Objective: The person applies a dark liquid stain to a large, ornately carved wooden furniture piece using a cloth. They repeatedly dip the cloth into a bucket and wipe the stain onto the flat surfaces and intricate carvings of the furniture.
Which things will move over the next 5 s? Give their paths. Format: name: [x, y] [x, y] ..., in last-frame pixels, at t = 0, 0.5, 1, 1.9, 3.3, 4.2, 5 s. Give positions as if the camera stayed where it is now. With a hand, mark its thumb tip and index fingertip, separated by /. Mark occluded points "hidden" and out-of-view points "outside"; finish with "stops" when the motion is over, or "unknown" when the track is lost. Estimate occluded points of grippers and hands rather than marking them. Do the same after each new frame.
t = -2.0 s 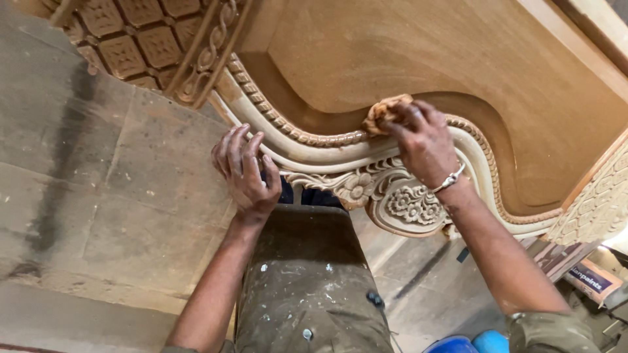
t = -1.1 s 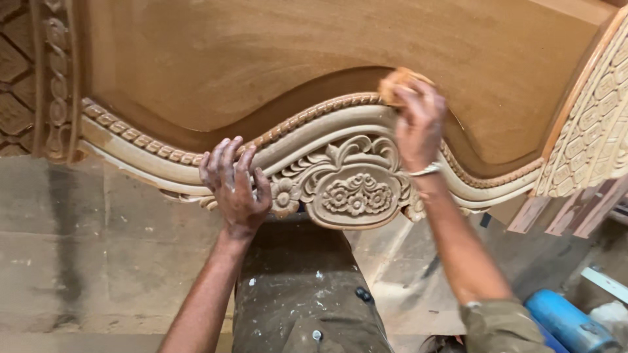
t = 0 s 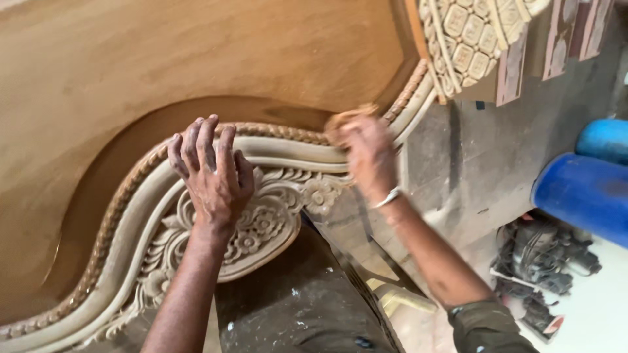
orange-stained cloth rag: [349, 125] [402, 32] outside outside outside hidden [388, 6]
left hand: [234, 155]/[229, 127] [247, 145]/[239, 119] [261, 147]/[248, 115] [262, 146]/[246, 114] outside [358, 53]/[358, 16] [384, 60]/[379, 20]
right hand: [362, 142]/[348, 129] [409, 54]/[406, 19] unknown

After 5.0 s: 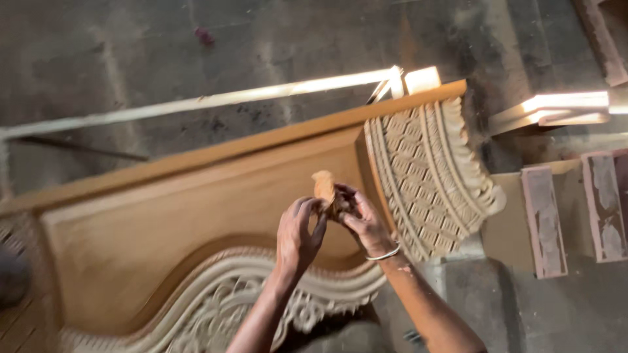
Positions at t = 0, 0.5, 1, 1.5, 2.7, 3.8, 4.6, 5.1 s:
orange-stained cloth rag: [326, 190] [257, 274] outside outside outside outside outside outside
left hand: [323, 218]/[315, 198] [230, 283]/[231, 277] outside outside outside outside outside outside
right hand: [343, 212]/[336, 187] [303, 262]/[301, 258] [262, 326]/[259, 317] outside outside outside outside outside

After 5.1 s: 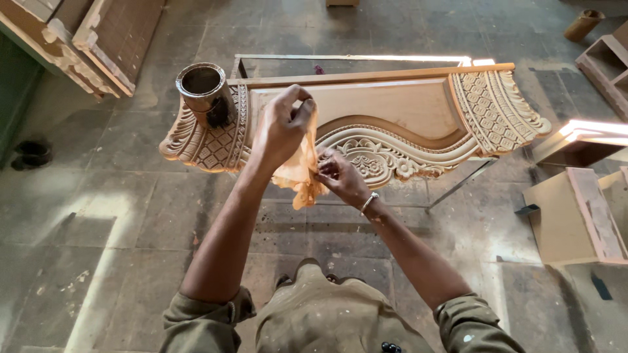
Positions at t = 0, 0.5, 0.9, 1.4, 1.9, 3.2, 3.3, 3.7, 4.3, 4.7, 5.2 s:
orange-stained cloth rag: [300, 165] [293, 170] [297, 161] [273, 167] [240, 167] [285, 205] [286, 189] [325, 210] [309, 218] [304, 220] [308, 234]
left hand: [308, 103]/[309, 105] [249, 123]/[242, 126] [243, 142]/[237, 142] [175, 120]/[175, 120] [103, 101]/[105, 112] [236, 215]/[248, 212] [246, 210]/[268, 209] [292, 201]/[302, 195] [268, 218]/[286, 223] [291, 222]/[297, 217] [284, 235]/[283, 233]
right hand: [317, 177]/[324, 155] [368, 140]/[365, 140] [382, 115]/[377, 108] [398, 147]/[395, 144] [392, 155]/[364, 157] [286, 200]/[272, 147] [285, 192]/[273, 138] [359, 185]/[350, 183] [315, 200]/[306, 198] [329, 216]/[316, 216] [311, 220]/[307, 204]

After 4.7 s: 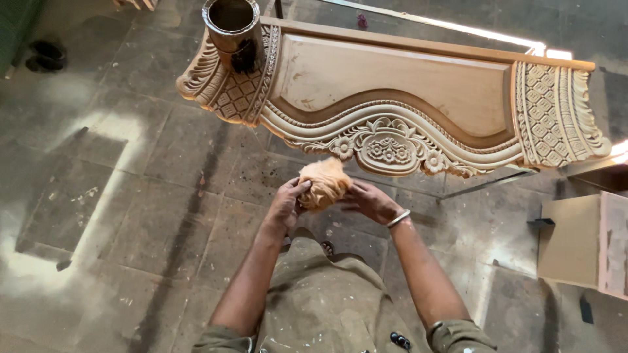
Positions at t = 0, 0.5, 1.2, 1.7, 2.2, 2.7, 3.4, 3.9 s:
orange-stained cloth rag: [324, 183] [324, 197] [322, 192] [302, 174] [291, 130] [288, 116] [285, 98] [285, 105]
left hand: [310, 182]/[316, 178] [299, 192]/[297, 189] [308, 184]/[306, 180] [290, 163]/[282, 159] [276, 144]/[281, 151] [270, 154]/[275, 157] [275, 158]/[281, 160] [277, 163]/[283, 165]
right hand: [351, 186]/[336, 181] [330, 184]/[329, 167] [332, 183]/[327, 172] [308, 164]/[302, 166] [299, 121]/[292, 123] [288, 124]/[289, 123] [280, 94]/[286, 98] [282, 102]/[283, 104]

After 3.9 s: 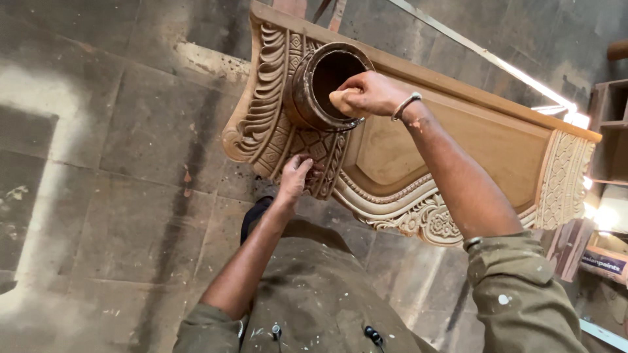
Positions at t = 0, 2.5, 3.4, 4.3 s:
orange-stained cloth rag: [345, 101] hidden [362, 207] [374, 216]
left hand: [310, 160]/[315, 159] [338, 190]/[342, 178] [350, 195]/[358, 180] [349, 195]/[359, 180]

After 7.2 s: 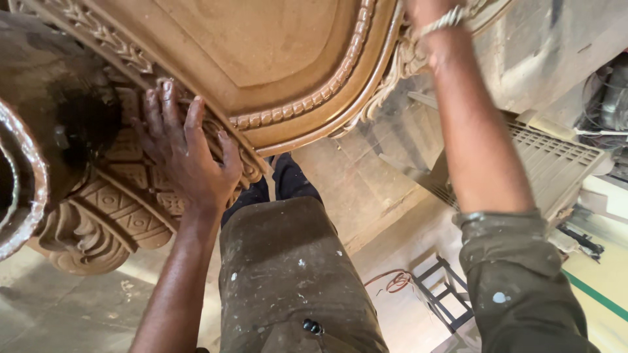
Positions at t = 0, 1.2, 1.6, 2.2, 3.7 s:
orange-stained cloth rag: hidden hidden outside hidden [250, 89]
left hand: [218, 131]/[199, 100] [219, 134]/[198, 98] [221, 137]/[197, 103] [220, 135]/[196, 100] [177, 138]/[135, 111]
right hand: outside/[397, 10] outside [382, 20]/outside unknown

